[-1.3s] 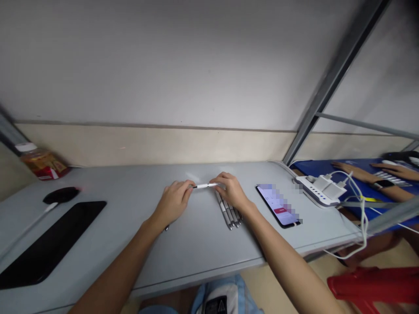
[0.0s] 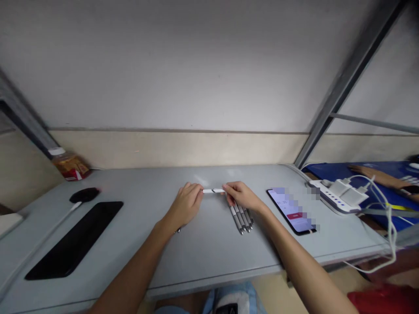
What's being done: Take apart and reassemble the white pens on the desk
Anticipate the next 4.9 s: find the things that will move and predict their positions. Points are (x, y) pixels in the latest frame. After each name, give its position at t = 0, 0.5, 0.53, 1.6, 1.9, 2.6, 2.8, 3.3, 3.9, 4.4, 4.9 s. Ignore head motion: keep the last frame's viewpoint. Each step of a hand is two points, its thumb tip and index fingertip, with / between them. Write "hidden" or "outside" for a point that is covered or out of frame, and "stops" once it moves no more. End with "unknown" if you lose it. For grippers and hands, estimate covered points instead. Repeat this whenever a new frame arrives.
white pen with gray grip: (209, 191) (208, 189) (209, 189) (238, 179) (245, 184) (243, 187) (241, 186) (230, 212) stops
white pen with gray grip: (179, 227) (179, 227) (179, 227) (179, 227) (183, 211) (185, 210) (185, 210) (182, 211) (183, 209) (185, 211) (204, 197)
left hand: (203, 192)/(205, 197) (202, 193)/(205, 197) (202, 193)/(205, 197) (192, 189)/(197, 189) (186, 193)/(186, 192) (190, 195)/(187, 191) (190, 196)/(187, 193) (189, 195)/(185, 192) (190, 196)/(186, 197) (192, 197)/(188, 201) (210, 194)/(212, 200)
right hand: (223, 188)/(224, 198) (220, 192)/(219, 191) (220, 193)/(219, 191) (234, 172)/(229, 178) (237, 172)/(235, 171) (233, 173)/(232, 174) (231, 174)/(228, 173) (219, 196)/(220, 194) (220, 199)/(220, 195) (222, 198)/(221, 195) (211, 198)/(204, 189)

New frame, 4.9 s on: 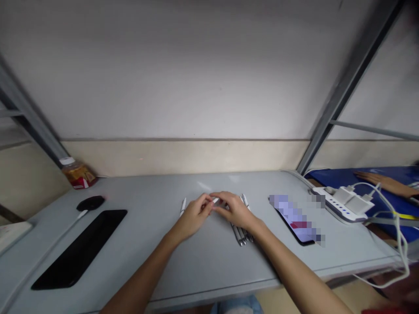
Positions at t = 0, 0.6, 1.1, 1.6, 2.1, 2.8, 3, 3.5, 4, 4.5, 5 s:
white pen with gray grip: (207, 206) (209, 200) (208, 199) (208, 198) (210, 199) (210, 199) (210, 200) (217, 196) (212, 198) stops
left hand: (213, 203)/(215, 208) (208, 201)/(211, 202) (197, 202)/(202, 207) (202, 198)/(203, 206) (204, 201)/(206, 202) (201, 200)/(203, 207) (204, 200)/(204, 208) (203, 201)/(210, 198) (205, 201)/(209, 200) stops
right hand: (215, 207)/(207, 197) (224, 192)/(226, 207) (223, 194)/(226, 206) (223, 197)/(220, 199) (223, 202)/(221, 194) (224, 201)/(220, 199) (227, 201)/(223, 201) (236, 195)/(229, 193) (228, 198)/(221, 196) (224, 200)/(220, 199) (223, 197)/(220, 201)

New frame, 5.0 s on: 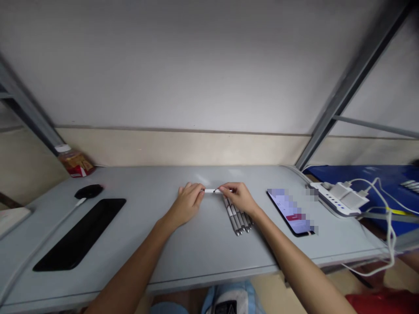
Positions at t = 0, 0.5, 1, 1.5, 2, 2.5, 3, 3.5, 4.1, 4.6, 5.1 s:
white pen with gray grip: (209, 191) (209, 190) (209, 191) (207, 190) (208, 190) (210, 186) (220, 182) (234, 187) (240, 189) (234, 189) (223, 203)
left hand: (204, 192)/(206, 195) (204, 192)/(206, 195) (204, 192)/(207, 195) (203, 192)/(205, 195) (203, 192)/(204, 196) (202, 190)/(204, 191) (202, 188)/(203, 196) (201, 188)/(202, 191) (185, 195)/(182, 194) stops
right hand: (221, 188)/(217, 193) (220, 193)/(220, 187) (223, 187)/(223, 197) (219, 196)/(218, 187) (220, 191)/(220, 195) (222, 186)/(222, 192) (232, 176)/(229, 176) (241, 170)/(238, 174) (242, 170)/(241, 170) (235, 173)/(231, 171) (217, 189)/(218, 187)

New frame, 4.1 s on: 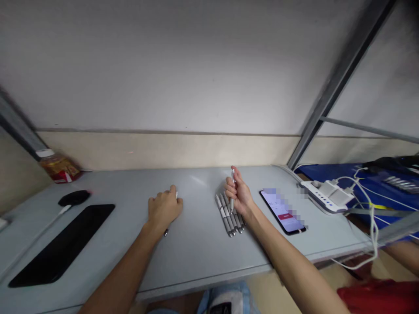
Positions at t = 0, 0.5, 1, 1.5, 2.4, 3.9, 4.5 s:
white pen with gray grip: (232, 191) (227, 191) (216, 205) (218, 215) (218, 218) (221, 217) (221, 217)
white pen with gray grip: (172, 215) (172, 215) (172, 215) (172, 215) (177, 213) (200, 193) (201, 193)
left hand: (178, 198)/(175, 197) (178, 198)/(176, 196) (179, 199)/(178, 197) (180, 199)/(179, 197) (183, 200)/(182, 196) (195, 195)/(197, 195) (196, 196)/(197, 198)
right hand: (234, 172)/(233, 172) (227, 175)/(223, 173) (210, 191)/(211, 190) (210, 202)/(208, 197) (211, 212)/(209, 199) (216, 187)/(212, 195) (213, 194)/(209, 191)

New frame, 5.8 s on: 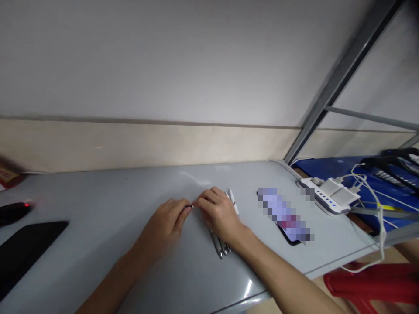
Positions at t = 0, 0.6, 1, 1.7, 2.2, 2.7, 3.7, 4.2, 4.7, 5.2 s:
white pen with gray grip: (192, 207) (197, 201) (197, 200) (195, 195) (197, 199) (194, 206) (193, 205) (193, 206) (195, 212) (193, 214)
left hand: (189, 210)/(191, 216) (188, 208)/(194, 203) (186, 207)/(191, 202) (185, 206)/(189, 200) (185, 206)/(188, 202) (190, 210)/(192, 217) (192, 212)/(190, 203) (190, 212)/(190, 215) (185, 215)/(188, 223) (182, 215)/(186, 222)
right hand: (205, 206)/(195, 210) (211, 203)/(198, 201) (211, 201)/(199, 198) (212, 197)/(203, 192) (212, 198)/(202, 197) (203, 207)/(194, 206) (199, 207)/(196, 207) (199, 208)/(196, 211) (195, 216)/(201, 216) (198, 226)/(194, 222)

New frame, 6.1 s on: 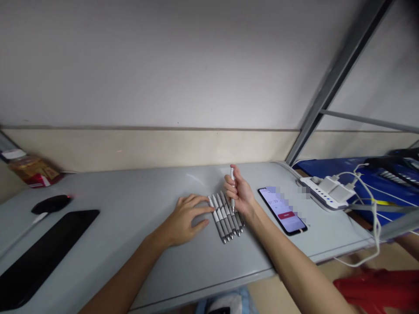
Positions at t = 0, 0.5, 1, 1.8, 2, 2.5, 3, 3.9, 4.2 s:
white pen with gray grip: (232, 189) (235, 187) (236, 186) (231, 190) (229, 192) (231, 192) (231, 192) (211, 216) (215, 220)
left hand: (208, 220)/(217, 212) (210, 224)/(220, 214) (208, 224)/(217, 215) (212, 230)/(222, 214) (214, 230)/(222, 216) (211, 225)/(219, 208) (186, 200)/(188, 197) stops
right hand: (235, 168)/(232, 168) (238, 167)/(237, 166) (238, 166)/(237, 165) (232, 170)/(231, 170) (230, 171)/(229, 171) (231, 170)/(231, 170) (231, 170)/(231, 172) (201, 203)/(204, 196) (204, 207)/(215, 185)

